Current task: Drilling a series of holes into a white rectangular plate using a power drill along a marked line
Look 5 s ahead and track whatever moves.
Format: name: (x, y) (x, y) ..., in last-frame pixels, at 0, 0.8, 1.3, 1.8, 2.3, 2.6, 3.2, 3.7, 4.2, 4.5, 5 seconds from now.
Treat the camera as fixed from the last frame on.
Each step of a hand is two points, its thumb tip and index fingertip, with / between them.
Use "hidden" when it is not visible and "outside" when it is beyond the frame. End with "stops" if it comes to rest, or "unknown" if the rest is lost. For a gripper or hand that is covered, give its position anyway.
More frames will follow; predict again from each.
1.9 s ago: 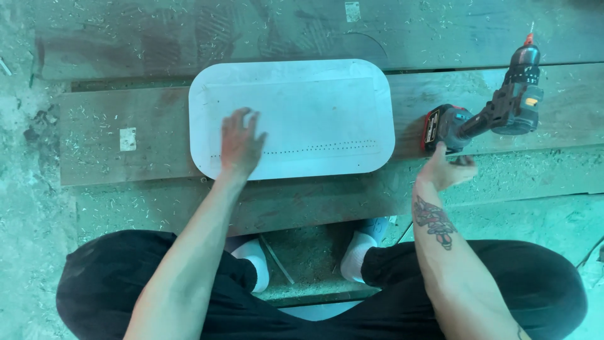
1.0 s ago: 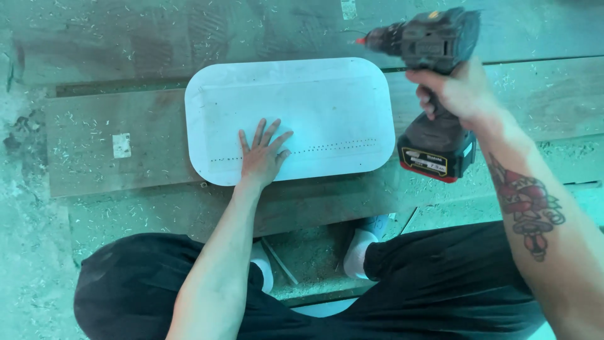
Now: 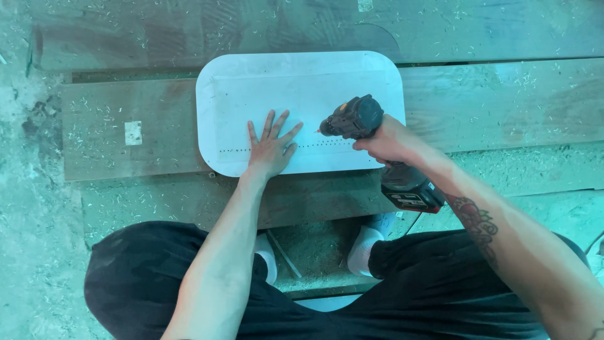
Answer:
black and red cordless power drill: (379, 144) (371, 143) (368, 134) (366, 132) stops
right hand: (350, 145)/(373, 158) (348, 139)/(359, 148) (346, 141)/(359, 147) (343, 137)/(356, 142) (342, 137)/(355, 140) (342, 139)/(356, 139) (343, 137)/(354, 141) (333, 143)/(352, 141) (327, 136)/(351, 130) (334, 134)/(353, 136) (340, 140)/(353, 142)

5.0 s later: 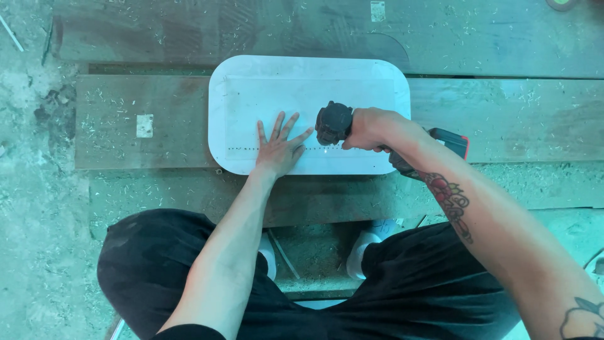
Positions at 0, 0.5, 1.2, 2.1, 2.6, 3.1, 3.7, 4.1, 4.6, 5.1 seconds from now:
right hand: (348, 143)/(361, 146) (341, 144)/(355, 147) (346, 144)/(359, 146) (345, 144)/(358, 147) (340, 141)/(353, 144) (341, 141)/(352, 148) (341, 139)/(352, 148) (341, 142)/(354, 149) (332, 148)/(350, 151) (337, 147)/(354, 150)

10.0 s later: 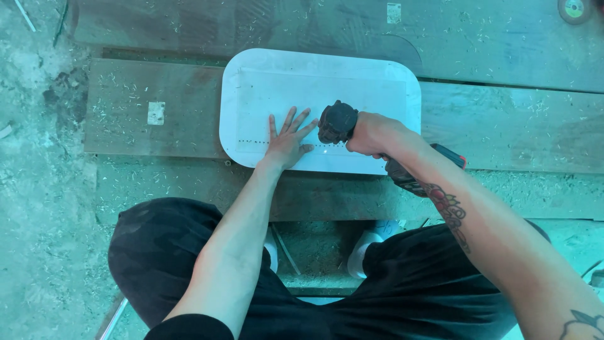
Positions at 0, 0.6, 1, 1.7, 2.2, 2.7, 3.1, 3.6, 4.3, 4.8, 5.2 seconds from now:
right hand: (354, 142)/(361, 151) (354, 143)/(361, 150) (355, 143)/(361, 150) (335, 147)/(359, 154) (350, 136)/(365, 147) (350, 142)/(362, 153) (354, 140)/(368, 150) (354, 141)/(364, 152) (349, 144)/(362, 155) (350, 145)/(363, 156) (346, 141)/(357, 150)

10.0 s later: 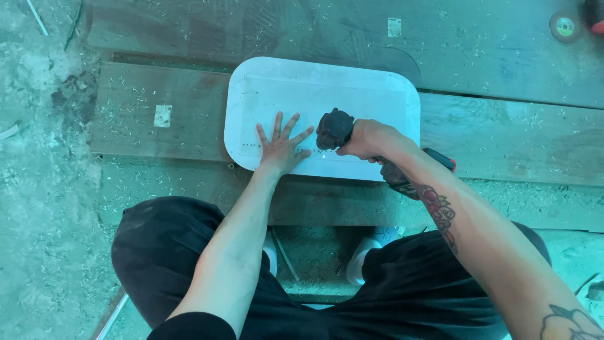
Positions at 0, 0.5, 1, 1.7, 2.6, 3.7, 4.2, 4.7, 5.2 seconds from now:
black and red cordless power drill: (366, 144) (367, 146) (416, 115) (462, 143) (445, 118) (376, 147) (377, 143) stops
left hand: (310, 151)/(312, 128) (310, 152)/(313, 128) (331, 221)/(349, 217) (367, 205)/(369, 202) (270, 129)/(270, 107) (272, 147)/(284, 121) (256, 149)/(269, 113) stops
right hand: (341, 148)/(356, 154) (339, 150)/(357, 156) (377, 107)/(393, 117) (412, 131)/(435, 144) (406, 112)/(422, 119) (345, 145)/(362, 149) stops

